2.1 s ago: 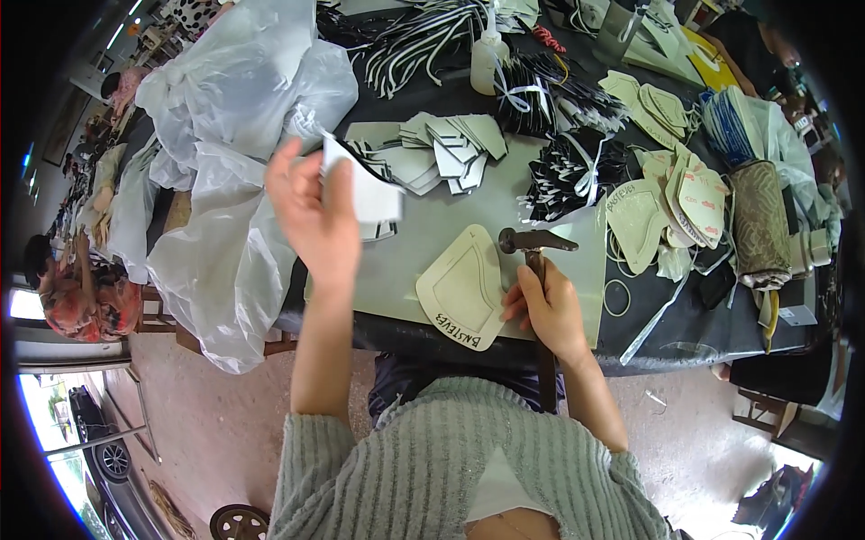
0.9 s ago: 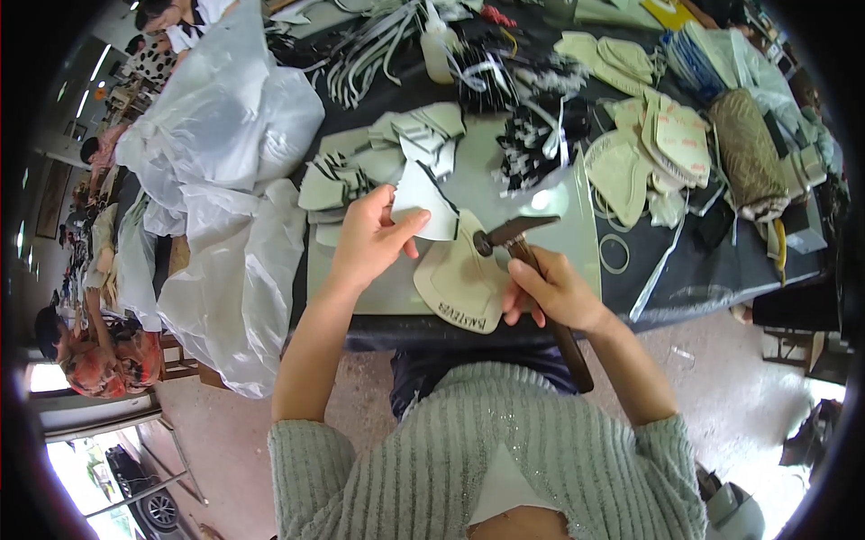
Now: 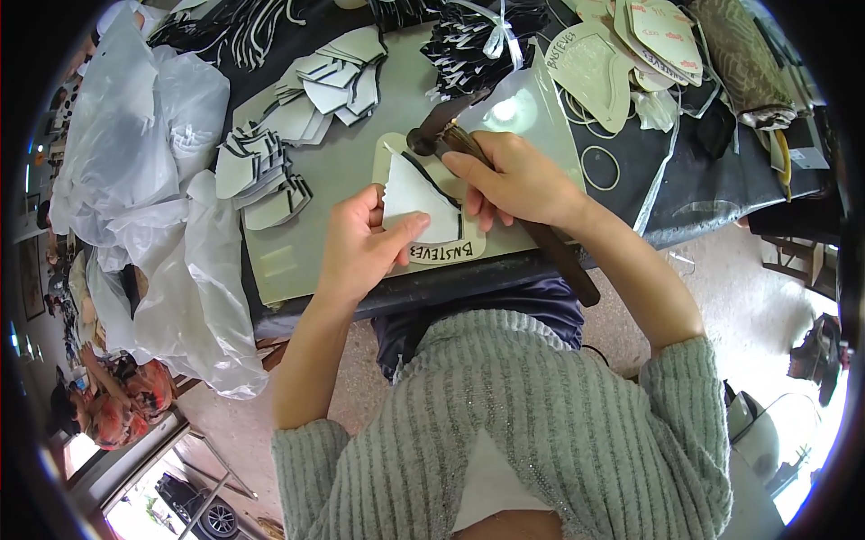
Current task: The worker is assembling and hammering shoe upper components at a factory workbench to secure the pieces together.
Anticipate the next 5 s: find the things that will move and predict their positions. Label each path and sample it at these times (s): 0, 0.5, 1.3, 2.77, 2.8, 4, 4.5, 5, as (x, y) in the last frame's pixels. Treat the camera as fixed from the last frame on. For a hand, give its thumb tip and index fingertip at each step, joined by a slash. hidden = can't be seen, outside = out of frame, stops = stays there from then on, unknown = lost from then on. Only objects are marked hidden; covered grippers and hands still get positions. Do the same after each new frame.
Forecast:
wooden-handled hammer: (456, 136) (457, 134) (451, 168) (497, 217) (496, 217) (540, 127) stops
cream template marked BNSTEVE3: (432, 207) (434, 206) (427, 205) (435, 238) (437, 238) (427, 235) stops
white shoe upper piece with black trim: (418, 201) (418, 200) (421, 204) (428, 237) stops
left hand: (426, 218)/(413, 215) (424, 215)/(411, 216) (433, 216)/(404, 220) (418, 227)/(401, 203) (421, 226)/(405, 201) (366, 223)/(361, 225) (358, 227)/(353, 219) (408, 250)/(404, 245)
right hand: (449, 161)/(470, 189) (445, 160)/(469, 183) (463, 218)/(486, 186) (508, 235)/(538, 225) (508, 235)/(538, 224) (498, 237)/(469, 205) stops

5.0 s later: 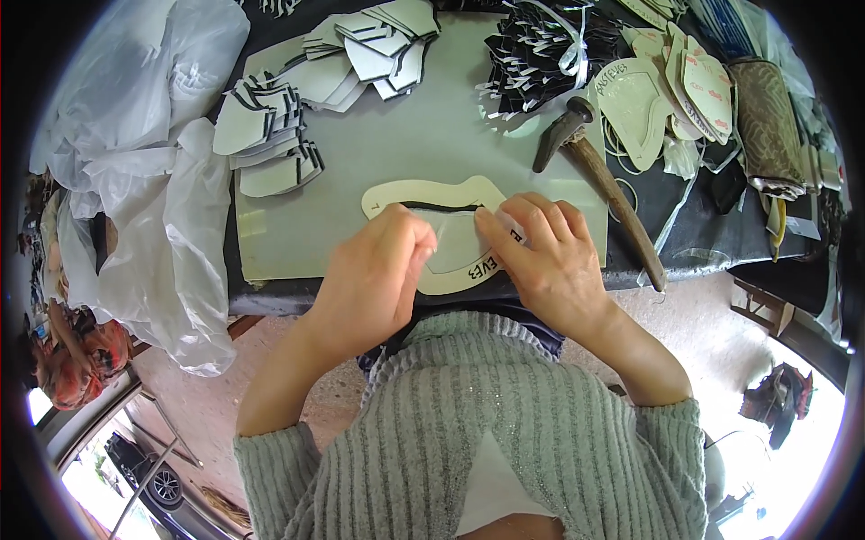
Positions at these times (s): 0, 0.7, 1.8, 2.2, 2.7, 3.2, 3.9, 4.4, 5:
cream template marked BNSTEVE3: (441, 236) (448, 237) (442, 237) (442, 239) (438, 239) (431, 238) (424, 238) (420, 240) (429, 244)
white shoe upper piece with black trim: (447, 236) (450, 237) (440, 237) (442, 240) (437, 241) (428, 240) (424, 241) (421, 244) (429, 245)
left hand: (422, 249)/(421, 244) (436, 212)/(424, 205) (421, 217)/(412, 216) (420, 222)/(409, 226) (418, 215)/(406, 221) (411, 210)/(389, 221) (398, 208)/(381, 221) (386, 207)/(373, 225) (398, 252)/(392, 207)
right hand: (508, 251)/(489, 216) (506, 253)/(486, 218) (492, 263)/(459, 224) (498, 260)/(466, 220) (495, 262)/(458, 225) (487, 258)/(449, 222) (469, 250)/(430, 213) (467, 250)/(421, 212) (493, 244)/(456, 210)

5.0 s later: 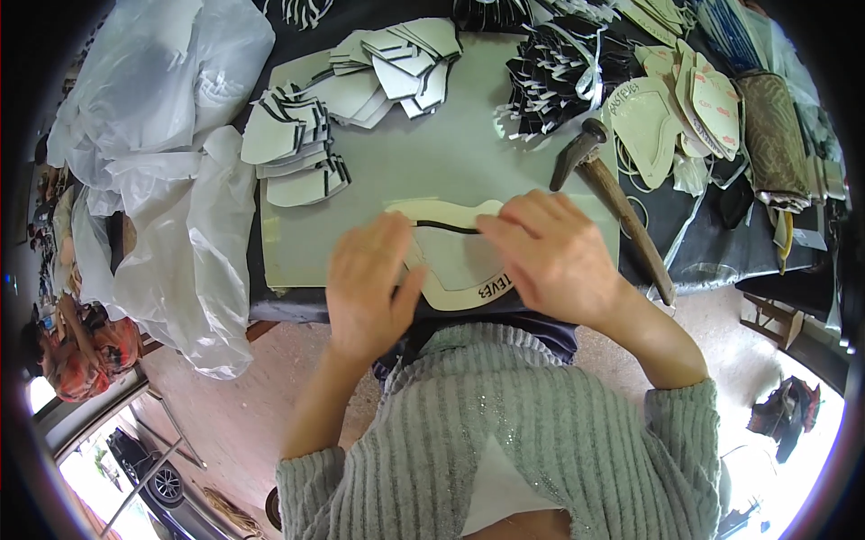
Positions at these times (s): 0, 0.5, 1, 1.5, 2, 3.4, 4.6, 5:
wooden-handled hammer: (595, 170) (595, 170) (595, 170) (595, 170) (595, 170) (566, 198) (522, 244) (536, 243)
cream template marked BNSTEVE3: (450, 255) (465, 256) (465, 258) (465, 256) (466, 257) (470, 256) (466, 260) (473, 266)
white shoe upper piece with black trim: (450, 256) (470, 259) (475, 262) (483, 263) (478, 265) (491, 257) (483, 268) (480, 273)
left hand: (420, 262)/(415, 219) (456, 241)/(457, 234) (451, 257)/(472, 237) (460, 276)/(477, 241) (459, 273)/(476, 236) (465, 273)/(478, 243) (455, 268)/(470, 246) (443, 268)/(460, 249)
right hand: (511, 258)/(477, 224) (530, 264)/(508, 238) (537, 263)/(501, 234) (536, 259)/(505, 232) (537, 263)/(499, 236) (556, 217)/(582, 217) (530, 255)/(538, 232) (535, 259)/(542, 236)

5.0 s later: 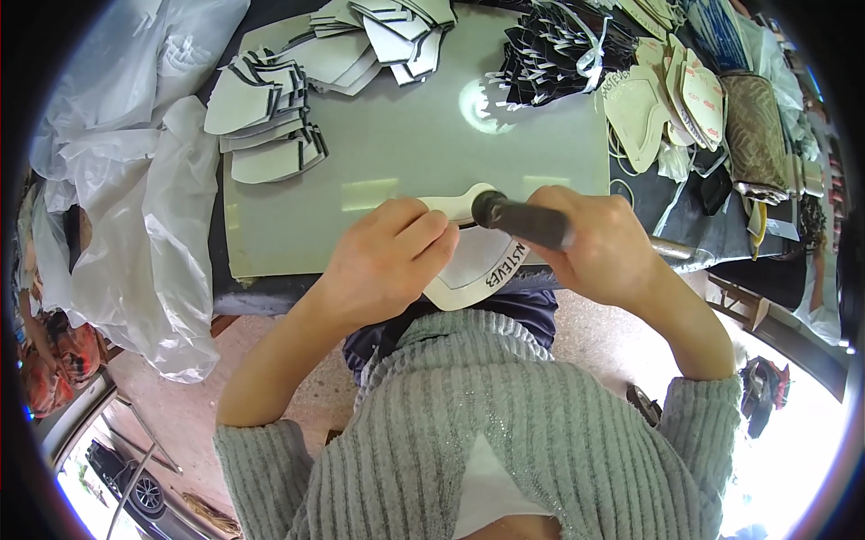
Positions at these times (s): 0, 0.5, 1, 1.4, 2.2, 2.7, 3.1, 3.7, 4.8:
wooden-handled hammer: (530, 224) (510, 238) (496, 242) (514, 240) (473, 245) (476, 244) (503, 231) (452, 237) (447, 230)
cream template marked BNSTEVE3: (462, 248) (457, 250) (452, 248) (450, 250) (443, 252) (441, 254) (443, 255) (440, 255) (438, 261)
white shoe upper piece with black trim: (470, 255) (463, 258) (458, 259) (456, 259) (449, 263) (447, 264) (450, 260) (447, 266) (441, 263)
left hand: (429, 251)/(449, 230) (418, 247)/(438, 228) (418, 246)/(437, 228) (412, 245)/(429, 230) (402, 253)/(414, 231) (400, 252)/(406, 233) (394, 258)/(399, 236) (397, 256)/(398, 236) (380, 226)/(373, 197)
right hand: (527, 241)/(536, 217) (524, 251)/(526, 227) (498, 254)/(528, 239) (497, 248)/(522, 229) (497, 254)/(499, 228) (493, 256)/(500, 229) (474, 244)/(504, 219) (457, 246)/(492, 228) (463, 241)/(475, 219)

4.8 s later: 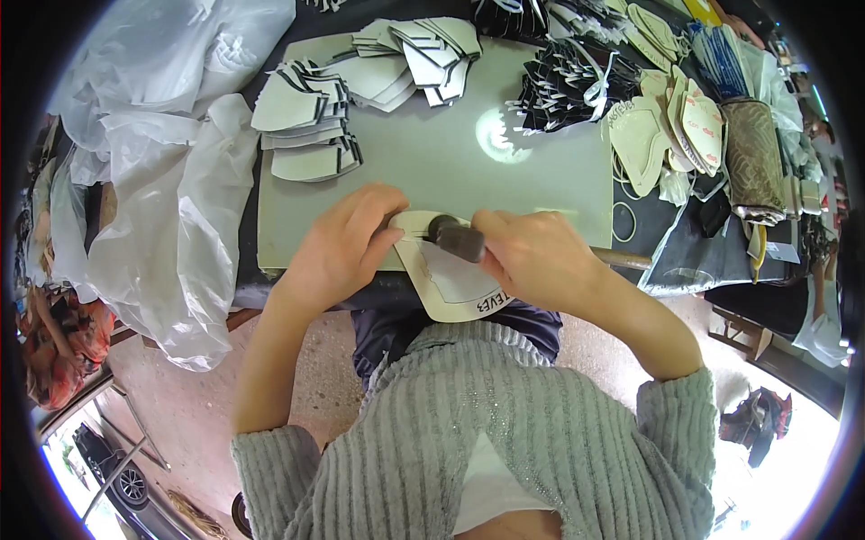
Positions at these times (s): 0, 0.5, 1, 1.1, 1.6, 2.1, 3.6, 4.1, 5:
wooden-handled hammer: (461, 240) (531, 195) (533, 195) (531, 194) (529, 187) (515, 187) (529, 189) (498, 182) (496, 186)
cream template marked BNSTEVE3: (451, 267) (454, 258) (454, 207) (451, 207) (442, 201) (446, 222) (438, 219) stops
white shoe upper piece with black trim: (453, 271) (455, 259) (451, 209) (445, 206) (272, 110) (285, 109) stops
white shoe upper piece with black trim: hidden hidden hidden hidden hidden (435, 46) (435, 222) stops
left hand: (400, 233)/(396, 205) (388, 222)/(384, 199) (434, 208)/(424, 178) (431, 205)/(423, 182) (258, 82)/(231, 64) (439, 46)/(425, 27) (443, 230)/(429, 227) (436, 231)/(419, 234) (431, 227)/(412, 228)
right hand: (474, 251)/(486, 232) (498, 229)/(522, 214) (499, 221)/(516, 211) (497, 221)/(513, 211) (501, 208)/(512, 201) (493, 208)/(506, 211) (502, 219)/(516, 218) (489, 232)/(508, 202) (487, 234)/(506, 202)

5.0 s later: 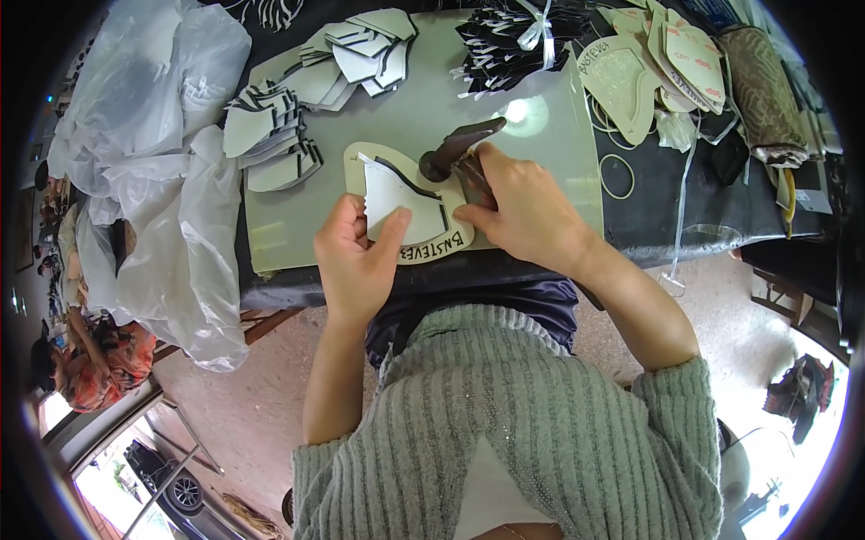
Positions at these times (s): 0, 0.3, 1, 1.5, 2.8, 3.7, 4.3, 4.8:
wooden-handled hammer: (468, 159) (469, 160) (468, 159) (461, 159) (484, 171) (487, 198) (478, 199) (461, 208)
cream template marked BNSTEVE3: (407, 205) (407, 206) (406, 207) (407, 205) (419, 231) stops
white shoe upper piece with black trim: (401, 205) (403, 204) (408, 206) (404, 205) (419, 229) (433, 230) (432, 230) (427, 238)
left hand: (403, 211)/(385, 216) (399, 211)/(377, 226) (407, 213)/(388, 222) (399, 218)/(368, 226) (410, 218)/(400, 205) (417, 223)/(428, 209) (416, 227)/(421, 210) (401, 238)/(414, 216)
right hand: (465, 211)/(483, 175) (465, 210)/(483, 174) (464, 208)/(484, 175) (453, 218)/(479, 179) (470, 215)/(497, 181) (475, 207)/(507, 194) (475, 214)/(507, 199) (467, 221)/(498, 208)

